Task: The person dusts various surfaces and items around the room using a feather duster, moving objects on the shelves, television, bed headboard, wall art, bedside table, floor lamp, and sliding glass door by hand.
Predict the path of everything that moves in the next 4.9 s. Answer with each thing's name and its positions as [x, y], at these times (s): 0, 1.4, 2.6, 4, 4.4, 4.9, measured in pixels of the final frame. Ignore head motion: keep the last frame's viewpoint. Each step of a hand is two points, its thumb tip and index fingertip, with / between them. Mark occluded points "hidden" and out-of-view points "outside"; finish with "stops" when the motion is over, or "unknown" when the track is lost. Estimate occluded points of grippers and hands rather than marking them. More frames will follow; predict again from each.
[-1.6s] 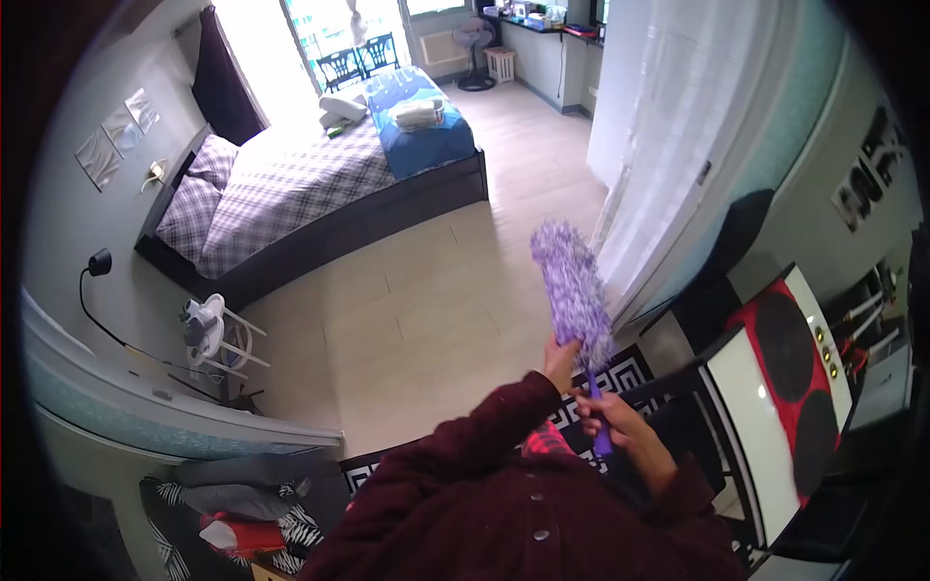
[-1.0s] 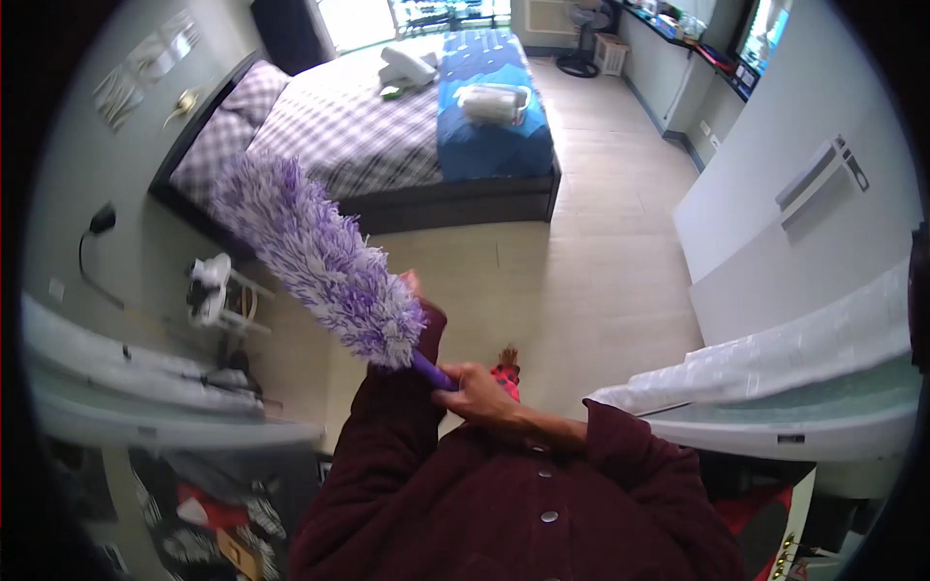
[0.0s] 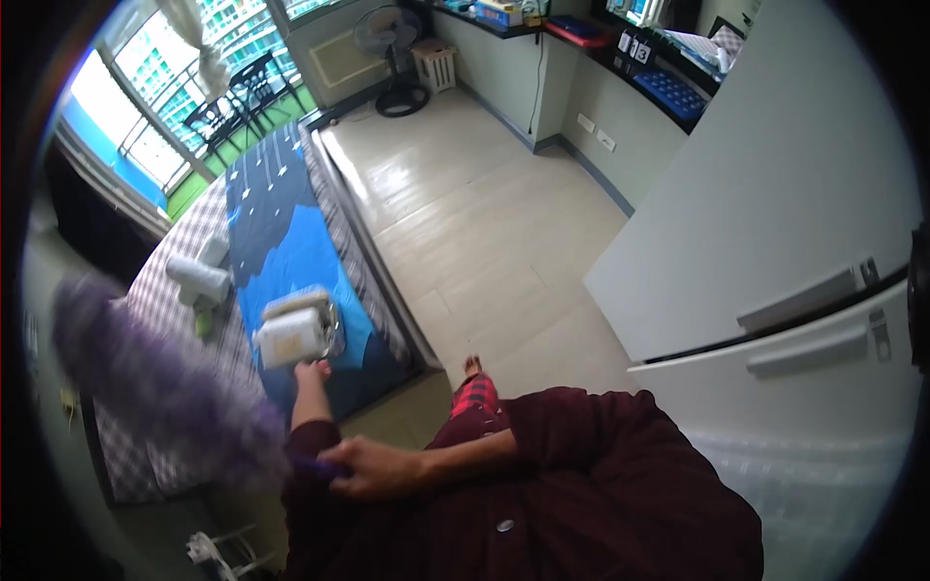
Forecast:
purple feather duster: [182, 392] [664, 134] [663, 149] [592, 108] [604, 89] [602, 98]
flip calendar with white cards: [634, 49] [634, 49] [634, 49] [602, 23] stops
blue Who Is It game board: [671, 94] [636, 95] [648, 92] stops
left hand: [306, 363]/[313, 358] [615, 85]/[621, 68] [615, 86]/[626, 75] [615, 42]/[621, 40] stops
right hand: [332, 481]/[330, 470] [618, 136]/[635, 140] [599, 142]/[614, 142] [577, 114]/[583, 110] [567, 93]/[576, 92] [562, 100]/[572, 97]

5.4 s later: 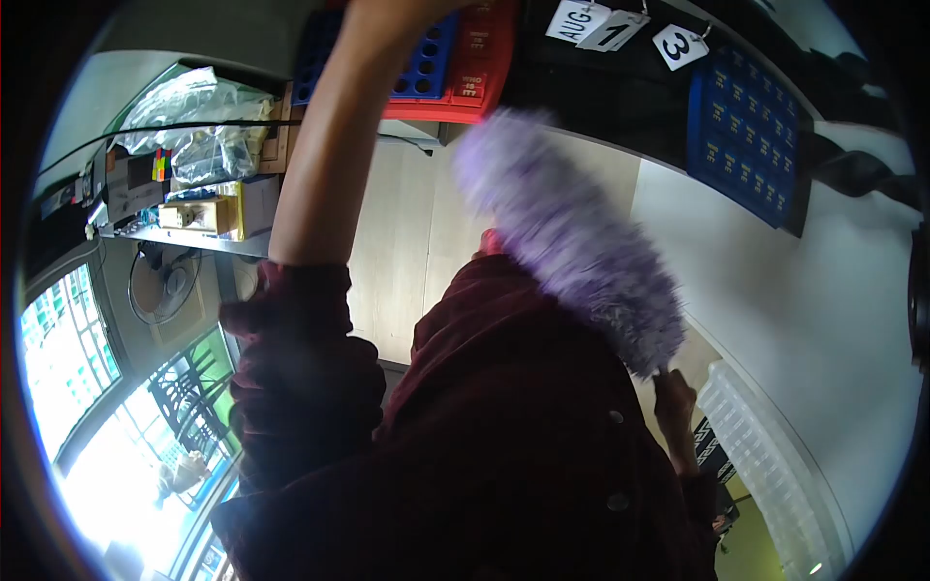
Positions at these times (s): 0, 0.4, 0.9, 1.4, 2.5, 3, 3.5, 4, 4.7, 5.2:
purple feather duster: [658, 187] [656, 182] [466, 113] [580, 160] [563, 228] [576, 238] [601, 249] [602, 251] [620, 260] [612, 272]
flip calendar with white cards: [622, 29] [622, 29] [622, 29] [622, 29] [622, 29] [676, 51] [678, 58] [656, 69] [670, 81] [648, 72]
blue Who Is It game board: [743, 134] [743, 134] [743, 134] [743, 134] [743, 134] [743, 134] [743, 134] [750, 141] [760, 180] [760, 180]
blue Connect Four grid: [407, 61] [376, 57] [314, 75] [372, 62] [376, 38] stops

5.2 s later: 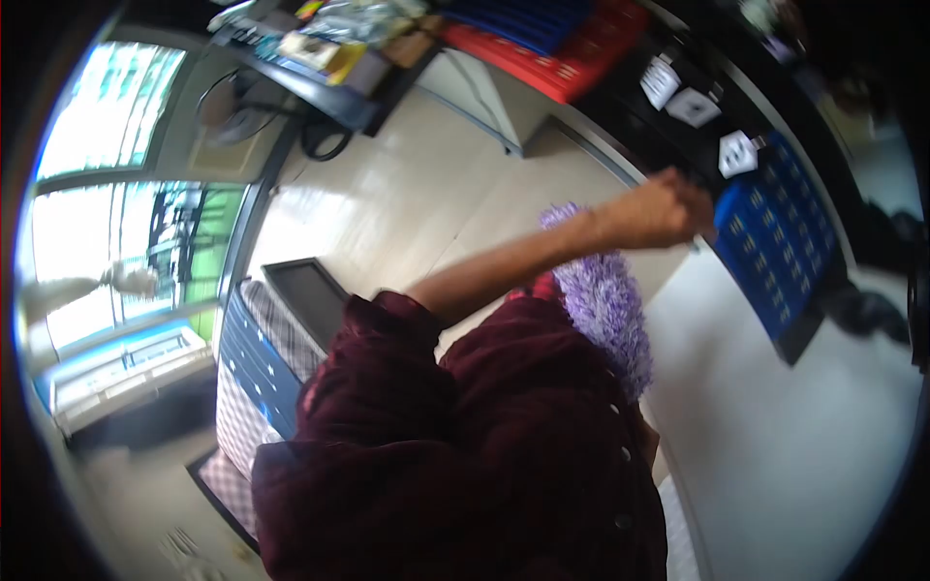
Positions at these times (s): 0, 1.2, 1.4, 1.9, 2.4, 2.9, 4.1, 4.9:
purple feather duster: [603, 308] [294, 96] [289, 101] [263, 12] outside [232, 20] [361, 260] [403, 250]
black remote control: hidden [237, 4] [237, 4] [228, 6] [220, 8] [179, 6] [226, 104] [295, 30]
left hand: [692, 230]/[709, 228] [215, 169]/[210, 162] [214, 133]/[210, 125] [210, 42]/[205, 31] [210, 24]/[207, 9] [167, 41]/[181, 21] [202, 106]/[216, 93] [263, 16]/[281, 8]
right hand: [624, 421]/[633, 400] [330, 152]/[327, 131] [316, 146]/[319, 130] [246, 91]/[249, 87] [224, 32]/[229, 15] [206, 112]/[208, 94] [287, 302]/[298, 307] [344, 303]/[357, 308]

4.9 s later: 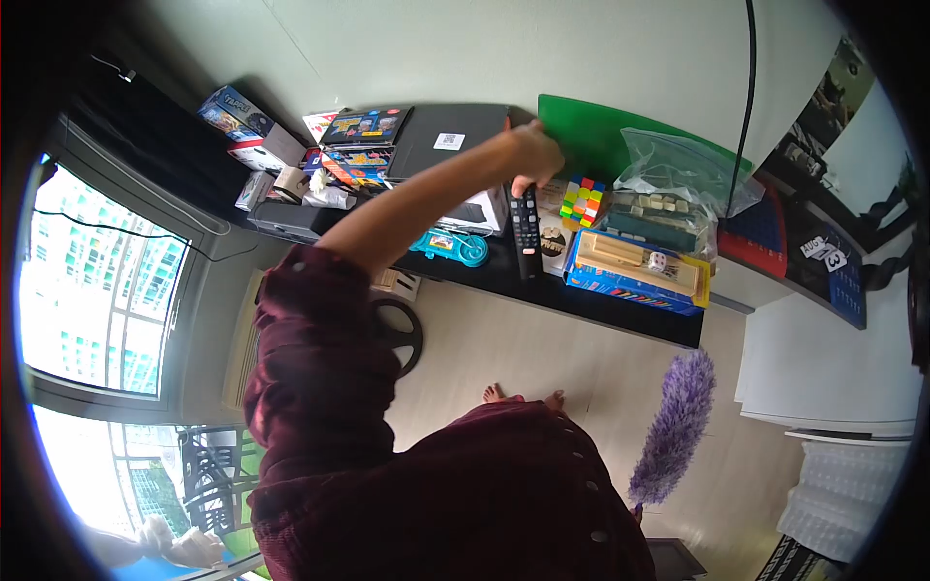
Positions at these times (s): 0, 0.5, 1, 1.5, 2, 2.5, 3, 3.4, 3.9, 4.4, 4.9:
purple feather duster: [673, 428] [694, 429] [658, 356] [517, 359] [576, 384] [667, 421] [724, 389] [729, 436] [510, 349] [370, 349] [391, 370]
black remote control: [526, 225] [448, 145] [458, 139] [448, 139] stops
teal toy with wire frame: [450, 245] [450, 245] [450, 245] [441, 245] [425, 247] [434, 246] [434, 246] [434, 246] [396, 234] [359, 228] [457, 256]
left hand: [508, 194]/[532, 189] [410, 150]/[427, 124] [427, 162]/[444, 133] [413, 225]/[423, 216] [411, 230]/[417, 223] [428, 239]/[422, 200] [621, 282]/[661, 264] [442, 237]/[445, 213] [377, 215]/[379, 209] [316, 208]/[323, 199] [429, 240]/[437, 236]
right hand: [642, 500]/[645, 497] [652, 502]/[655, 500] [602, 511]/[605, 505] [502, 480]/[508, 482] [571, 506]/[580, 509] [620, 519]/[622, 523] [654, 461]/[679, 446] [634, 510]/[659, 505] [492, 473]/[503, 453] [410, 456]/[411, 433] [432, 482]/[422, 456]

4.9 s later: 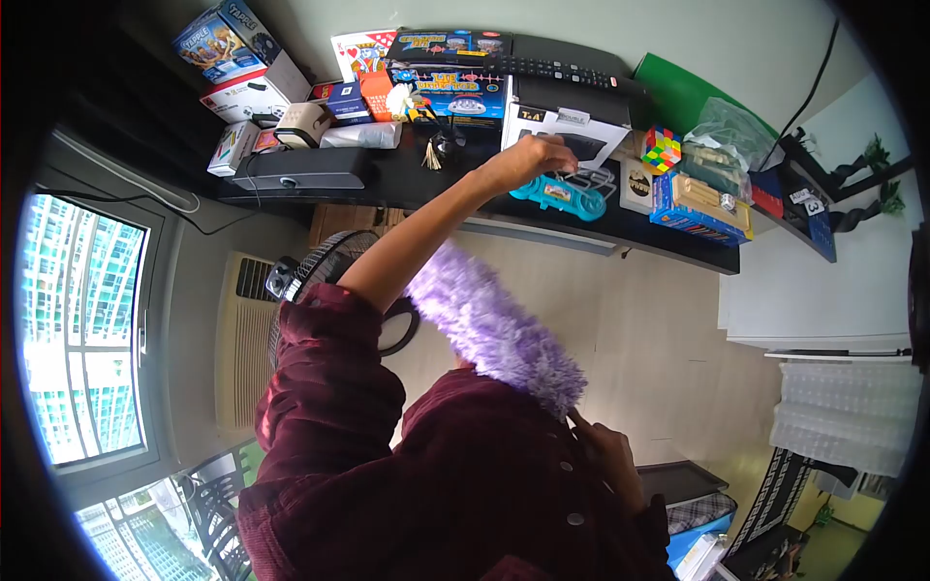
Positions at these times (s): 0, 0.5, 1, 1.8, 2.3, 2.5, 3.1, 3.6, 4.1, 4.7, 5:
purple feather duster: [497, 331] [492, 300] [474, 225] [431, 282] [443, 303] [468, 260] [450, 229] [372, 140] [447, 222] [428, 190] [297, 184]
reed diffuser with white flower: [440, 138] [435, 134] [373, 159] [350, 140] [457, 123] [438, 110] stops
white plastic roll: [360, 137] [360, 137] [360, 137] [360, 137] [360, 137] [360, 137] [369, 132] [313, 121] [349, 105] [346, 137] [378, 132]
left hand: [569, 175]/[573, 171] [452, 147]/[421, 124] [394, 162]/[389, 145] [375, 148]/[375, 127] [477, 151]/[475, 130] [416, 132]/[414, 112] [355, 141]/[374, 119] [299, 133]/[279, 108] [323, 123]/[311, 100] [304, 145]/[301, 129] [269, 207]/[246, 192]
right hand: [578, 439]/[567, 414] [570, 421]/[570, 397] [501, 364]/[505, 337] [494, 396]/[493, 371] [521, 419]/[513, 395] [526, 394]/[525, 369] [489, 367]/[498, 341] [463, 182]/[442, 158] [516, 347]/[519, 324] [505, 337]/[506, 324] [381, 233]/[370, 214]

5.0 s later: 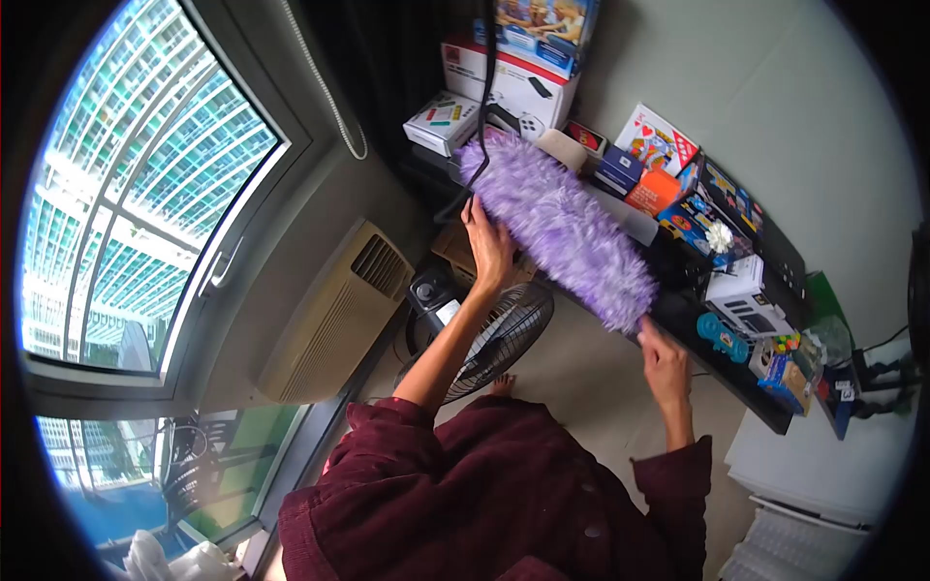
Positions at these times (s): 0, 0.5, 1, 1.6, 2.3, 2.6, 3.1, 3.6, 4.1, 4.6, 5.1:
purple feather duster: [564, 235] [520, 261] [534, 247] [504, 241] [454, 151] [425, 162] [506, 93] [518, 156] [509, 89] [688, 132] [587, 139]
black soundbar: [531, 205] [531, 205] [557, 210] [535, 211] [526, 203] stops
left hand: [499, 229]/[479, 194] [455, 136]/[458, 116] [474, 153]/[463, 131] [457, 182]/[446, 157] [339, 181]/[347, 166] [415, 189]/[420, 158] [424, 165]/[427, 136] outside outside outside [521, 1]/outside
right hand: [641, 341]/[641, 321] [621, 325]/[604, 305] [626, 332]/[612, 310] [582, 299]/[569, 275] [506, 244]/[510, 220] [481, 258]/[484, 237] [584, 210]/[574, 174] [619, 243]/[604, 209] [585, 185]/[573, 151] [658, 297]/[676, 278] [575, 297]/[598, 277]

